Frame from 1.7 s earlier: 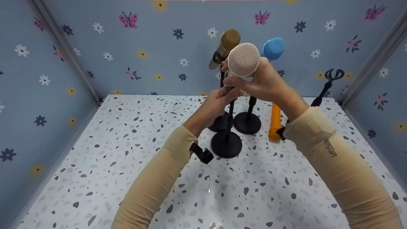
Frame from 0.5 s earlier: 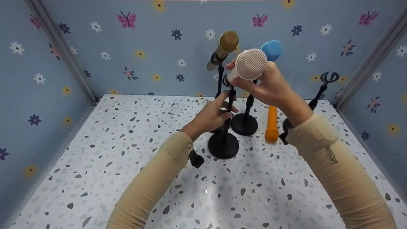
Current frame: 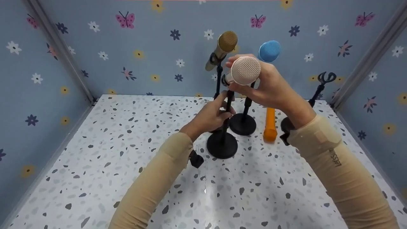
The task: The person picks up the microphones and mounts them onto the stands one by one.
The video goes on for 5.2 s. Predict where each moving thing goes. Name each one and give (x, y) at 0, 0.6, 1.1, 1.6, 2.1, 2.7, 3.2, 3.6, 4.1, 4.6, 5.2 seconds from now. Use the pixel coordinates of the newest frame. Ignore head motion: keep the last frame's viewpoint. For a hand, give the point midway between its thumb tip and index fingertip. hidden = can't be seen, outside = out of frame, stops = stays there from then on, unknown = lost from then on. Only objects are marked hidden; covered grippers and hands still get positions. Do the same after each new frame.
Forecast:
right hand: (225, 72) (227, 72) (226, 73) (223, 74) (223, 75) (223, 74) (234, 73) (243, 86) (231, 125) (223, 140) (221, 147)

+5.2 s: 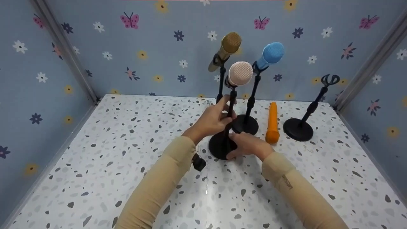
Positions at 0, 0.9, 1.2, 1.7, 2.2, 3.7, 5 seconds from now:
pale pink microphone: (238, 75) (238, 75) (238, 75) (238, 75) (238, 75) (239, 77) (236, 89)
left hand: (229, 108) (229, 114) (230, 114) (231, 116) (230, 118) stops

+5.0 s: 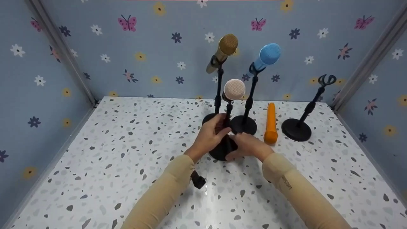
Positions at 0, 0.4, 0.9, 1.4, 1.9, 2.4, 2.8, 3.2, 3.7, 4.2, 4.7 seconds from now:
left hand: (226, 120) (227, 120) (227, 121) (225, 120) (226, 121) (226, 123) (227, 123) (226, 124) (224, 124) (225, 125) (222, 134)

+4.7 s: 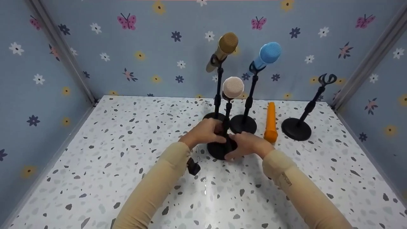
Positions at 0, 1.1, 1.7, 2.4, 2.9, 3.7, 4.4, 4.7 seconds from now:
pale pink microphone: (233, 88) (233, 88) (233, 88) (219, 90) (203, 88) (182, 78) (177, 70) (178, 70)
black microphone stand: (226, 127) (226, 127) (226, 127) (216, 127) (206, 122) (187, 116) (184, 109) (184, 109)
left hand: (221, 134) (217, 147) (216, 149) (206, 151) (198, 149) (183, 137) (180, 129) (180, 129)
right hand: (222, 148) (224, 148) (222, 148) (214, 146) (205, 145) (189, 133) (187, 125) (187, 125)

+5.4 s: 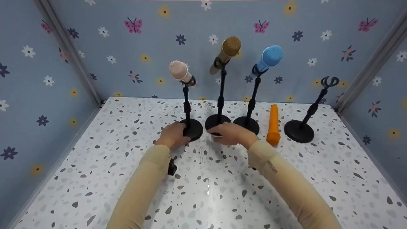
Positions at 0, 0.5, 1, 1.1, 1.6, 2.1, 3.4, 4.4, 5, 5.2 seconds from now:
orange microphone: (273, 126) (273, 126) (273, 126) (273, 126) (272, 126) (272, 130) (267, 129) (283, 122) (297, 125) (307, 134)
right hand: (206, 132) (252, 123) (271, 122) (272, 121) (269, 124) (266, 127) (261, 127) (272, 120) (286, 123) (293, 131)

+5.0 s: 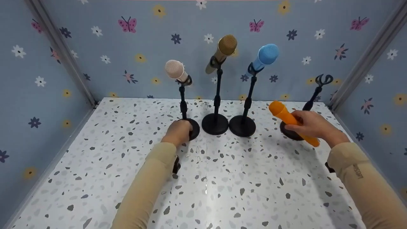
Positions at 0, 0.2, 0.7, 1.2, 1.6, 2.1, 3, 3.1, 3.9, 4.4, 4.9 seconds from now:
orange microphone: (293, 123) (302, 131) (318, 135) (318, 126) (312, 123) (317, 118) (328, 134) (327, 134) (319, 121) (311, 120) (293, 122)
black microphone stand: (308, 106) (308, 106) (308, 106) (308, 106) (308, 106) (308, 106) (307, 108) (306, 109) (292, 120) (278, 130) (258, 135)
left hand: (184, 133) (184, 133) (219, 134) (240, 138) (253, 136) (263, 131) (299, 116) (298, 117) (284, 128) (271, 138) (251, 144)
right hand: (282, 121) (288, 129) (304, 131) (308, 124) (304, 122) (305, 114) (318, 127) (318, 127) (309, 115) (299, 114) (279, 119)

